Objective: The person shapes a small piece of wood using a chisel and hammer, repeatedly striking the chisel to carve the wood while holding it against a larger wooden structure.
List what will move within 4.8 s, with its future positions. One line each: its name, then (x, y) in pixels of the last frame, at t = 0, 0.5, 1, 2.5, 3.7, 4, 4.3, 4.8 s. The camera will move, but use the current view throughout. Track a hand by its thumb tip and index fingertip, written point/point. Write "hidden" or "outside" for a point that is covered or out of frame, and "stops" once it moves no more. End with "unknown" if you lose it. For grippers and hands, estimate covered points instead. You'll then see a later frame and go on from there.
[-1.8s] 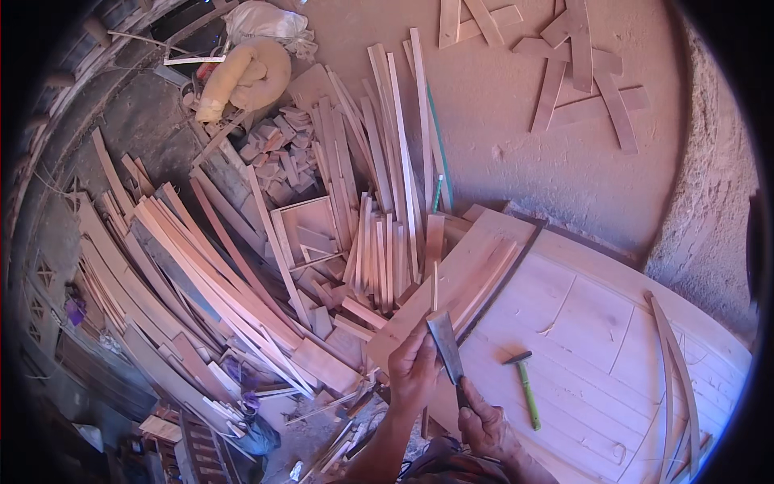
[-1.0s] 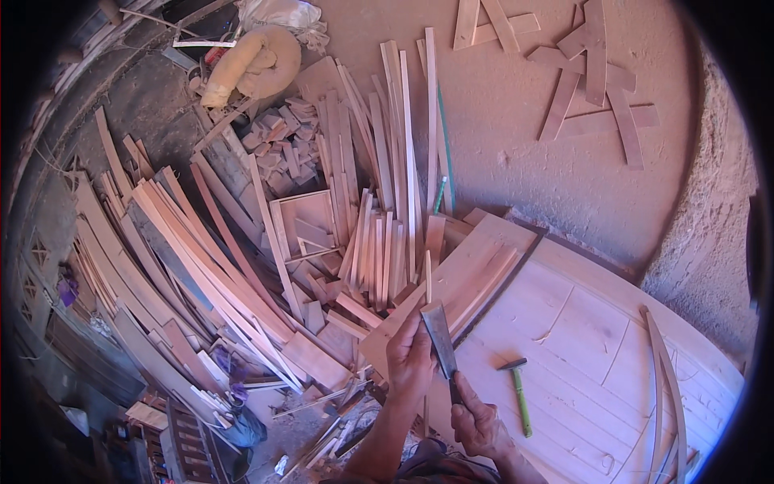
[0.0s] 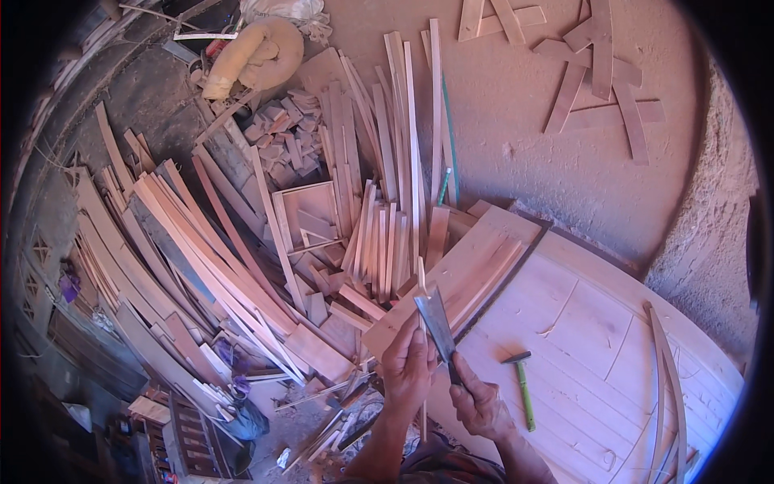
wide chisel with wooden handle: (449, 356) (442, 362) (455, 334) (430, 370) (459, 323) (428, 369) (460, 322) (424, 356)
thin wooden stick: (423, 346) (419, 340) (419, 384) (405, 363) (424, 380) (408, 364) (423, 388) (406, 370)
left hand: (422, 333)/(425, 307) (411, 317)/(416, 295) (428, 359)/(426, 332) (401, 339)/(403, 315) (418, 355)/(423, 335) (399, 337)/(401, 315) (415, 358)/(417, 338) (403, 347)/(407, 323)
right hand: (459, 390)/(462, 353) (452, 399)/(453, 363) (467, 360)/(476, 332) (442, 403)/(444, 369) (463, 357)/(466, 322) (442, 405)/(440, 372) (460, 364)/(462, 333) (436, 390)/(438, 354)

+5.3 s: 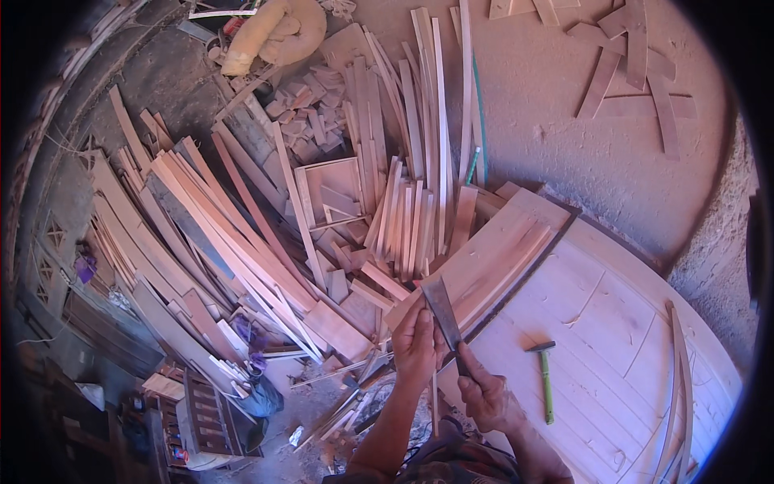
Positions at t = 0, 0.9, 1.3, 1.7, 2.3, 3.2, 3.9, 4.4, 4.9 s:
wide chisel with wooden handle: (456, 346) (456, 346) (483, 321) (560, 354) (527, 352) stops
green-handled hammer: (547, 381) (547, 381) (547, 381) (547, 381) (547, 381) (537, 377) (456, 321) (378, 256) (368, 249)
thin wooden stick: (433, 351) (431, 351) (426, 357) (371, 355) (370, 310) (419, 277) (401, 268) (397, 276) (402, 276)
left hand: (424, 313)/(429, 292) (425, 320)/(426, 298) (416, 322)/(424, 305) (392, 324)/(396, 315) (404, 309)/(402, 309) (418, 308)/(417, 306) (404, 268)/(413, 281) (398, 271)/(408, 285) (409, 271)/(415, 287)
right hand: (466, 380)/(467, 346) (462, 384)/(465, 346) (491, 359)/(496, 321) (567, 372)/(576, 359) (564, 390)/(572, 373) (540, 378)/(544, 376) (468, 330)/(469, 324) (416, 277)/(402, 248) (415, 269)/(392, 241)

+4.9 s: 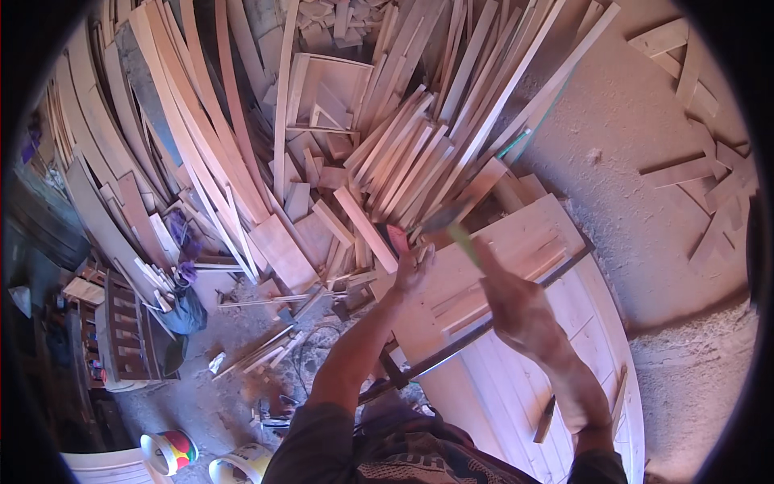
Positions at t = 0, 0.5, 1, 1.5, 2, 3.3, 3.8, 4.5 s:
green-handled hammer: (474, 257) (603, 269) (465, 264) (593, 237) (463, 263) (466, 259) (510, 301) (548, 413)
thin wooden stick: (418, 246) (423, 253) (423, 254) (420, 259) (422, 257) (426, 259) (420, 263) (420, 263)
left hand: (432, 245)/(429, 264) (435, 248)/(434, 261) (430, 252)/(431, 264) (430, 255)/(429, 268) (426, 252)/(428, 268) (431, 265)/(431, 279) (422, 268)/(422, 261) (393, 248)/(387, 250)
right hand: (493, 287)/(485, 240) (497, 282)/(495, 245) (488, 290)/(477, 254) (535, 279)/(544, 241) (480, 296)/(473, 268) (477, 293)/(476, 262) (497, 318)/(517, 286) (538, 414)/(544, 412)

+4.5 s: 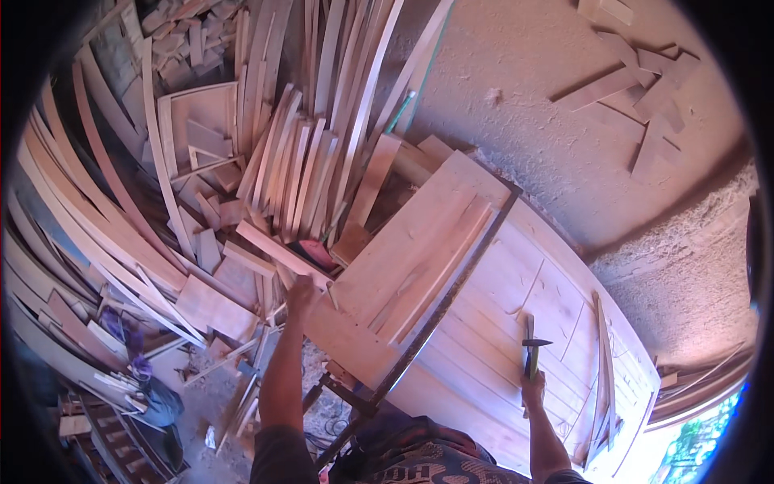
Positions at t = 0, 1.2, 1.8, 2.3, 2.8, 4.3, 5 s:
wide chisel with wooden handle: (528, 353) (394, 294) (396, 288) (408, 318) (300, 346) (298, 275) (326, 270)
green-handled hammer: (532, 373) (484, 356) (524, 307) (498, 309) (424, 311) (212, 247) (453, 288)
thin wooden stick: (333, 296) (333, 296) (333, 296) (333, 296) (333, 296) (333, 296) (312, 255)
left hand: (312, 273)/(308, 275) (408, 302)/(404, 294) (407, 293)/(405, 287) (410, 317)/(408, 316) (299, 336)/(289, 338) (302, 279)/(296, 274) (329, 274)/(323, 265)
right hand: (523, 376)/(528, 371) (486, 352)/(483, 341) (522, 302)/(529, 288) (497, 304)/(503, 285) (420, 317)/(417, 280) (241, 238)/(211, 242) (449, 295)/(448, 275)

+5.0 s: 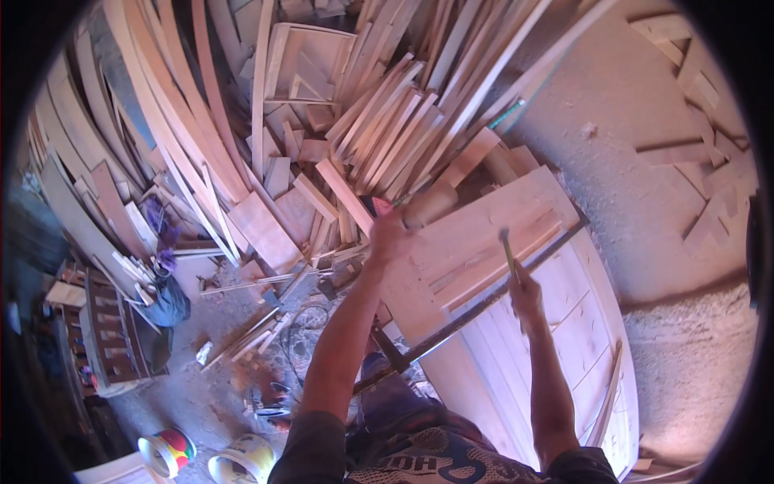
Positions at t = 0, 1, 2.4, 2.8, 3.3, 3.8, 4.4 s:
wide chisel with wooden handle: (405, 220) (502, 360) (544, 383) (544, 381) (545, 377) (599, 347) (543, 376)
green-handled hammer: (514, 276) (529, 383) stops
thin wooden stick: (409, 196) (539, 385) (588, 365) (598, 377) (593, 367) (571, 410) (593, 375)
left hand: (412, 222)/(408, 212) (496, 404)/(526, 392) (571, 334)/(576, 310) (571, 359)/(584, 334) (572, 331)/(581, 303) (548, 378)/(557, 360) (572, 340)/(581, 311)
right hand: (510, 280)/(513, 263) (498, 399)/(493, 389) (525, 430)/(548, 402) (529, 417)/(555, 389) (534, 421)/(551, 396) (576, 378)/(594, 353) (526, 417)/(547, 391)

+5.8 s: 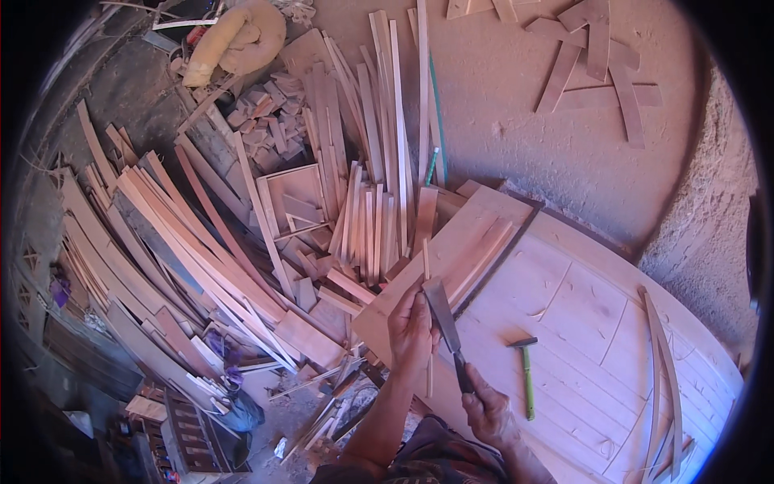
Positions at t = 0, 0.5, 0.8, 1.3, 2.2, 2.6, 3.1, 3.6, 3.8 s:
wide chisel with wooden handle: (456, 351) (526, 282) (451, 355) (508, 304) (485, 294) (445, 357) (463, 332) (481, 302) (446, 348)
thin wooden stick: (428, 318) (443, 370) (422, 326) (425, 346) (453, 389) (417, 338) (421, 347) (437, 371) (418, 339)
left hand: (420, 300)/(425, 278) (451, 346)/(456, 326) (412, 302)/(419, 281) (420, 329)/(428, 309) (458, 359)/(466, 341) (409, 312)/(415, 293) (418, 325)/(421, 305) (433, 339)/(438, 320) (407, 309)/(414, 292)
right hand: (470, 395)/(474, 363) (515, 336)/(522, 306) (466, 399)/(469, 369) (500, 357)/(511, 322) (487, 342)/(490, 316) (460, 398)/(462, 369) (474, 375)/(479, 344) (481, 353)/(487, 322) (462, 389)/(464, 358)

